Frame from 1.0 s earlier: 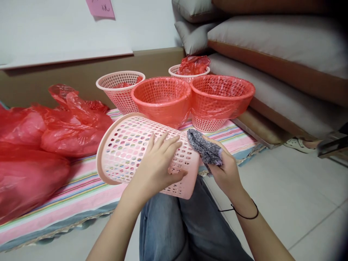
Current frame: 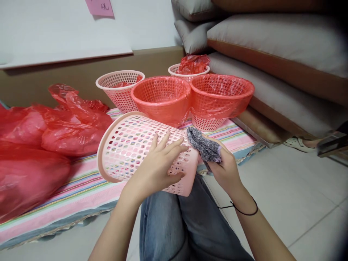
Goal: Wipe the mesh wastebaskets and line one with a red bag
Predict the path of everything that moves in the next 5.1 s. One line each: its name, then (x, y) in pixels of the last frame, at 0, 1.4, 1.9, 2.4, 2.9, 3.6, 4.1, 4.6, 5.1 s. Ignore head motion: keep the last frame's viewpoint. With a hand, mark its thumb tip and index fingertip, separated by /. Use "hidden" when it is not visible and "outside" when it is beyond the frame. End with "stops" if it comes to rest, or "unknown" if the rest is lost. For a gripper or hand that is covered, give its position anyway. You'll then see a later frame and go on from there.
pink mesh wastebasket: (146, 152) (144, 156) (142, 159) (141, 163) (137, 173) stops
gray speckled cleaning cloth: (204, 146) (204, 148) (201, 154) (188, 141) (163, 146) (164, 145) (162, 149) stops
left hand: (178, 172)/(189, 151) (183, 173)/(189, 153) (172, 175)/(186, 160) (183, 186)/(182, 171) (151, 215)/(169, 211) (159, 208)/(166, 189) unknown
right hand: (205, 156)/(201, 137) (204, 158)/(200, 139) (203, 162)/(200, 143) (195, 150)/(184, 130) (173, 152)/(155, 139) (172, 152)/(156, 138) (169, 160)/(150, 145) (168, 158)/(152, 144) (168, 157)/(154, 143)

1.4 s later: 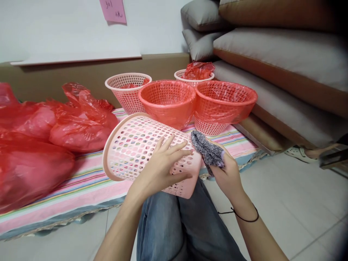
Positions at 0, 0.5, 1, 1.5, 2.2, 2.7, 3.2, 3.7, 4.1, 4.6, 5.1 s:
pink mesh wastebasket: (151, 154) (148, 157) (148, 161) (143, 170) (144, 171) (144, 172) (144, 173) (144, 171) stops
gray speckled cleaning cloth: (208, 150) (206, 156) (194, 142) (169, 146) (170, 144) (168, 148) (168, 148) (168, 148) (169, 146) (169, 150) (169, 151)
left hand: (187, 173)/(193, 154) (176, 174)/(190, 160) (187, 185)/(186, 170) (155, 212)/(172, 209) (161, 206)/(169, 187) unknown
right hand: (208, 159)/(204, 141) (207, 164)/(205, 145) (200, 151)/(191, 131) (179, 152)/(162, 139) (178, 152)/(163, 138) (175, 159)/(158, 144) (174, 157)/(158, 143) (174, 157)/(161, 142) (174, 154)/(161, 142) (173, 160)/(159, 146) (174, 161)/(157, 148)

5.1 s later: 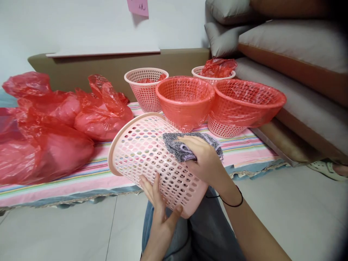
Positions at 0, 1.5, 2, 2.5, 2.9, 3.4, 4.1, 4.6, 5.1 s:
pink mesh wastebasket: (158, 162) (158, 162) (157, 163) (158, 161) (160, 159) (165, 154) (159, 154) (154, 152) (152, 152)
gray speckled cleaning cloth: (186, 146) (186, 147) (184, 150) (184, 148) (185, 142) (189, 140) (184, 156) (180, 157) (186, 151)
left hand: (174, 198)/(153, 175) (176, 204)/(164, 193) (178, 206)/(164, 194) (174, 205)/(161, 191) (177, 217)/(174, 200) (175, 203)/(171, 193) (145, 192)/(134, 181) (135, 190)/(122, 182) (119, 191)/(117, 185)
right hand: (190, 157)/(174, 142) (189, 159)/(175, 142) (187, 162)/(172, 145) (187, 158)/(173, 143) (189, 148)/(178, 135) (193, 147)/(183, 133) (191, 170)/(176, 150) (185, 169)/(176, 150) (182, 159)/(183, 150)

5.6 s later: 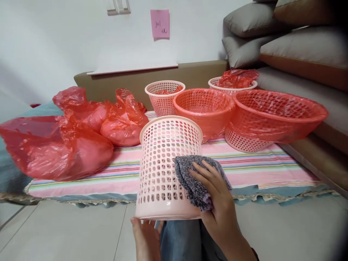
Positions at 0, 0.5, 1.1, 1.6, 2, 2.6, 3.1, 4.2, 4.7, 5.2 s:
pink mesh wastebasket: (170, 168) (171, 167) (171, 166) (172, 165) (172, 165) (170, 165) (166, 164) (172, 167) (176, 173) (187, 177)
gray speckled cleaning cloth: (199, 179) (177, 121) (174, 134) (174, 135) (173, 135) (173, 140) (173, 180) (205, 188) (231, 197) (248, 210)
left hand: (128, 211)/(137, 200) (135, 203)/(140, 197) (144, 206)/(148, 204) (145, 203)/(147, 196) (145, 204)/(149, 197) (142, 202)/(146, 198) (139, 205)/(144, 199) (144, 205)/(146, 198) (153, 215)/(145, 217) (176, 227)/(164, 221)
right hand: (204, 198)/(189, 172) (179, 134)/(163, 119) (172, 147)/(159, 133) (172, 146)/(159, 134) (171, 147)/(158, 135) (179, 152)/(160, 141) (193, 183)/(164, 171) (212, 201)/(200, 179) (230, 203)/(227, 185) (250, 224)/(237, 194)

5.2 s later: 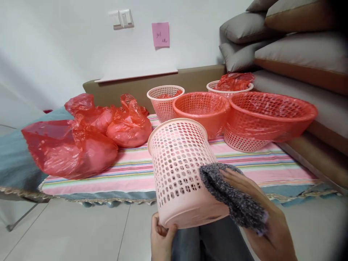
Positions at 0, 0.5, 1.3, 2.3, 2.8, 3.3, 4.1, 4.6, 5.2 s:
pink mesh wastebasket: (185, 174) (176, 166) (179, 183) (172, 177) (196, 171) (190, 174) (189, 173) (191, 179) (194, 189)
gray speckled cleaning cloth: (233, 196) (203, 209) (238, 187) (241, 202) (242, 167) (238, 163) (214, 179) (214, 194) (242, 157)
left hand: (174, 217)/(164, 214) (169, 179)/(169, 158) (193, 198)/(200, 173) (128, 131)/(123, 147) (178, 199)/(178, 209) (187, 217)/(193, 224) (188, 212)/(192, 200) unknown
right hand: (236, 209)/(223, 182) (208, 222)/(189, 200) (231, 194)/(229, 174) (248, 213)/(238, 190) (242, 182)/(237, 157) (241, 180)/(234, 157) (221, 194)/(209, 171) (227, 200)/(212, 175) (244, 163)/(238, 149)

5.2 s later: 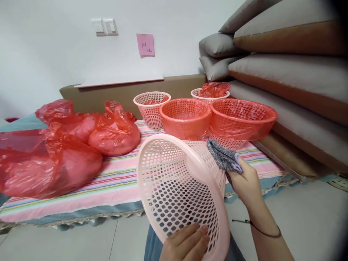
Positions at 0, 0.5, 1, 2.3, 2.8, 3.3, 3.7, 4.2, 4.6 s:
pink mesh wastebasket: (183, 192) (175, 184) (182, 188) (184, 178) (185, 176) (186, 174) (186, 172) (178, 172) (178, 175)
gray speckled cleaning cloth: (223, 157) (201, 181) (208, 217) (223, 171) (209, 184) (232, 167) (208, 187) (199, 182) hidden
left hand: (207, 255)/(214, 234) (167, 213)/(175, 184) (147, 179)/(171, 170) (179, 232)/(189, 213) unknown
right hand: (225, 163)/(220, 150) (215, 194)/(194, 173) (211, 243)/(194, 218) (228, 182)/(221, 163) (218, 201)/(205, 177) (235, 179)/(229, 161) (216, 204)/(200, 184) (207, 195)/(191, 175) unknown

